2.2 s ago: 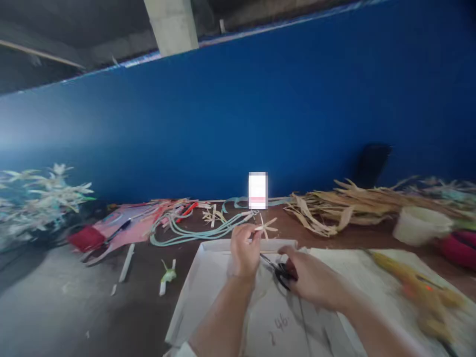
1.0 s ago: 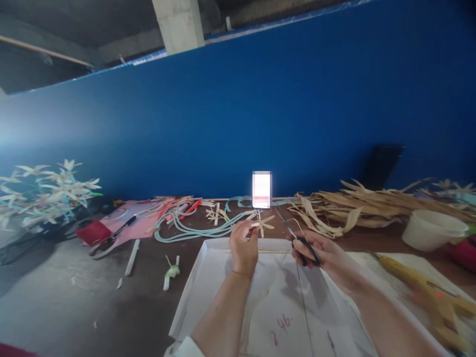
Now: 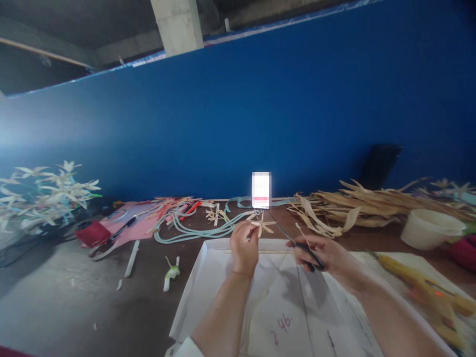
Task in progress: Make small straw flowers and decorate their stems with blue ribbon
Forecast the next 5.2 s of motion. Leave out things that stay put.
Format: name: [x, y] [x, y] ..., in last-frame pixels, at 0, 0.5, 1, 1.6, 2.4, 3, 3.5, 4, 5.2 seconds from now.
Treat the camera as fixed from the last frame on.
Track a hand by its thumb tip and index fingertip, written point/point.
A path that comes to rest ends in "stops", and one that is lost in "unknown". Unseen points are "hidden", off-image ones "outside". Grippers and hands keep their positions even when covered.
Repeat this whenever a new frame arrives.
small straw flower: [263, 224] [263, 225] [263, 225] [264, 225] [264, 225] [270, 227] stops
black-handled scissors: [299, 246] [299, 247] [300, 247] [300, 248] [301, 246] [295, 247] [294, 245] [295, 245] [291, 253]
left hand: [256, 227]/[260, 226] [258, 227]/[262, 227] [258, 227]/[262, 228] [258, 228]/[263, 228] [258, 228]/[262, 227] [265, 230]/[267, 229] [268, 233]/[270, 232] stops
right hand: [293, 247]/[287, 246] [293, 248]/[288, 247] [293, 247]/[286, 245] [291, 246]/[288, 245] [293, 245]/[288, 242] [287, 246]/[283, 240] [285, 243]/[283, 237] [286, 245]/[281, 235] [289, 260]/[299, 258]

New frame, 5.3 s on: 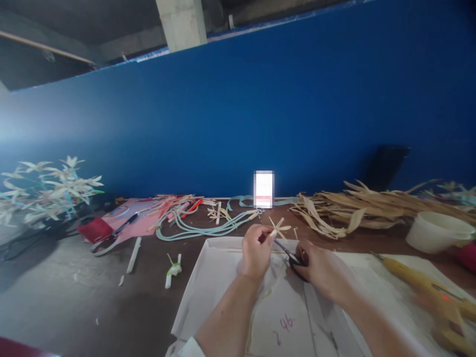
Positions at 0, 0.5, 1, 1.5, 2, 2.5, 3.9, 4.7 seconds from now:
small straw flower: [277, 228] [278, 230] [282, 233] [296, 248] [298, 251] [289, 240] [282, 233] [273, 228]
black-handled scissors: [292, 257] [288, 268] [291, 279] stops
thin bent straw strip: [297, 235] [293, 245] [288, 257] [301, 232] [300, 232] [297, 246] [295, 244] [291, 248]
left hand: [273, 233]/[274, 233] [278, 232]/[276, 233] [282, 237]/[280, 238] [294, 251]/[294, 253] [294, 252]/[299, 257] [284, 242]/[288, 244] [279, 237]/[279, 236] [278, 233]/[273, 237]
right hand: [295, 264]/[301, 260] [300, 274]/[303, 266] [297, 261]/[298, 267] [298, 236]/[296, 240] [297, 237]/[299, 247] [300, 235]/[301, 247] [303, 233]/[304, 226] [293, 237]/[297, 250]

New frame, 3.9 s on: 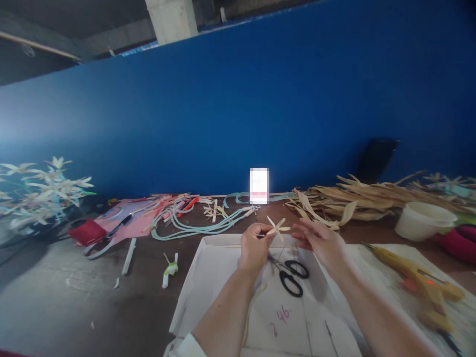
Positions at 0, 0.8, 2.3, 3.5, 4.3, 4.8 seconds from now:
small straw flower: [277, 228] [268, 223] [267, 224] [261, 220] [275, 227] [274, 226]
thin bent straw strip: [290, 238] [286, 242] [276, 237] [281, 239] hidden hidden
left hand: [274, 232]/[274, 231] [273, 228]/[268, 232] [273, 227]/[267, 230] [266, 223]/[262, 228] [278, 231]/[274, 234] [277, 230]/[272, 233]
right hand: [297, 227]/[298, 221] [288, 231]/[292, 244] [280, 237]/[280, 243] [284, 235]/[283, 240] [284, 236]/[284, 241] [279, 241]/[276, 238]

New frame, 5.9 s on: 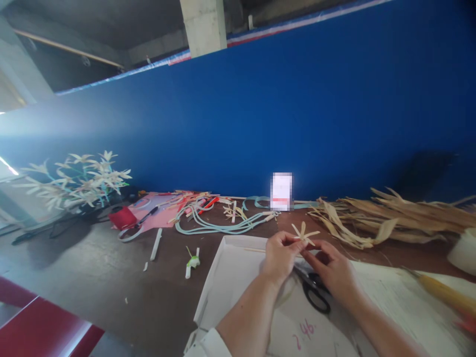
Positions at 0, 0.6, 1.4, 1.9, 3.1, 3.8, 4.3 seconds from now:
small straw flower: [303, 237] [308, 240] [308, 238] [292, 227] [282, 222] [284, 222] hidden
left hand: [307, 241]/[300, 242] [310, 244]/[304, 245] [310, 245]/[306, 240] [297, 234]/[293, 236] [287, 229]/[283, 231] [289, 230]/[286, 232] unknown
right hand: [304, 251]/[304, 246] [305, 251]/[304, 254] [309, 249]/[305, 252] [314, 246]/[314, 232] [309, 246]/[308, 242] [315, 245]/[309, 246] [327, 242]/[318, 236]

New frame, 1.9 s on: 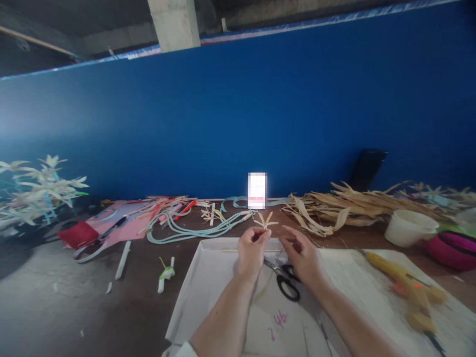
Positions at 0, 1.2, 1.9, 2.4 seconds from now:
small straw flower: [265, 224] [256, 220] [258, 220] hidden
right hand: [284, 239]/[284, 227] [280, 240]/[280, 236] [284, 239]/[280, 240] [294, 235]/[288, 230]

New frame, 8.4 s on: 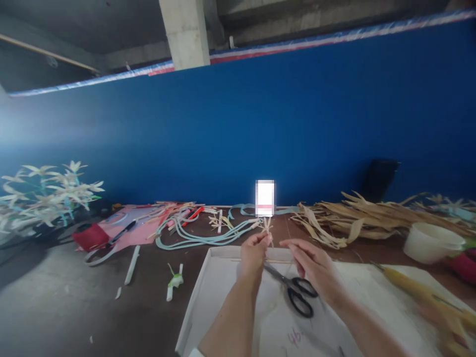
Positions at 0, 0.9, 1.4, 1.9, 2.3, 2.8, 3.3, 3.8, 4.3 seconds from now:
small straw flower: [267, 227] [262, 225] [256, 222] [257, 222] [258, 221] [260, 218] stops
left hand: [271, 234]/[270, 235] [263, 230]/[266, 229] [258, 227]/[260, 227] [258, 228]/[261, 227] [263, 229]/[263, 226] [265, 230]/[269, 230] stops
right hand: [292, 245]/[283, 242] [279, 269]/[276, 283] [278, 274]/[276, 286] [278, 275]/[275, 287] [279, 270]/[275, 283] [280, 268]/[275, 279] [279, 267]/[275, 277] [277, 266]/[275, 272] [276, 264]/[276, 274]

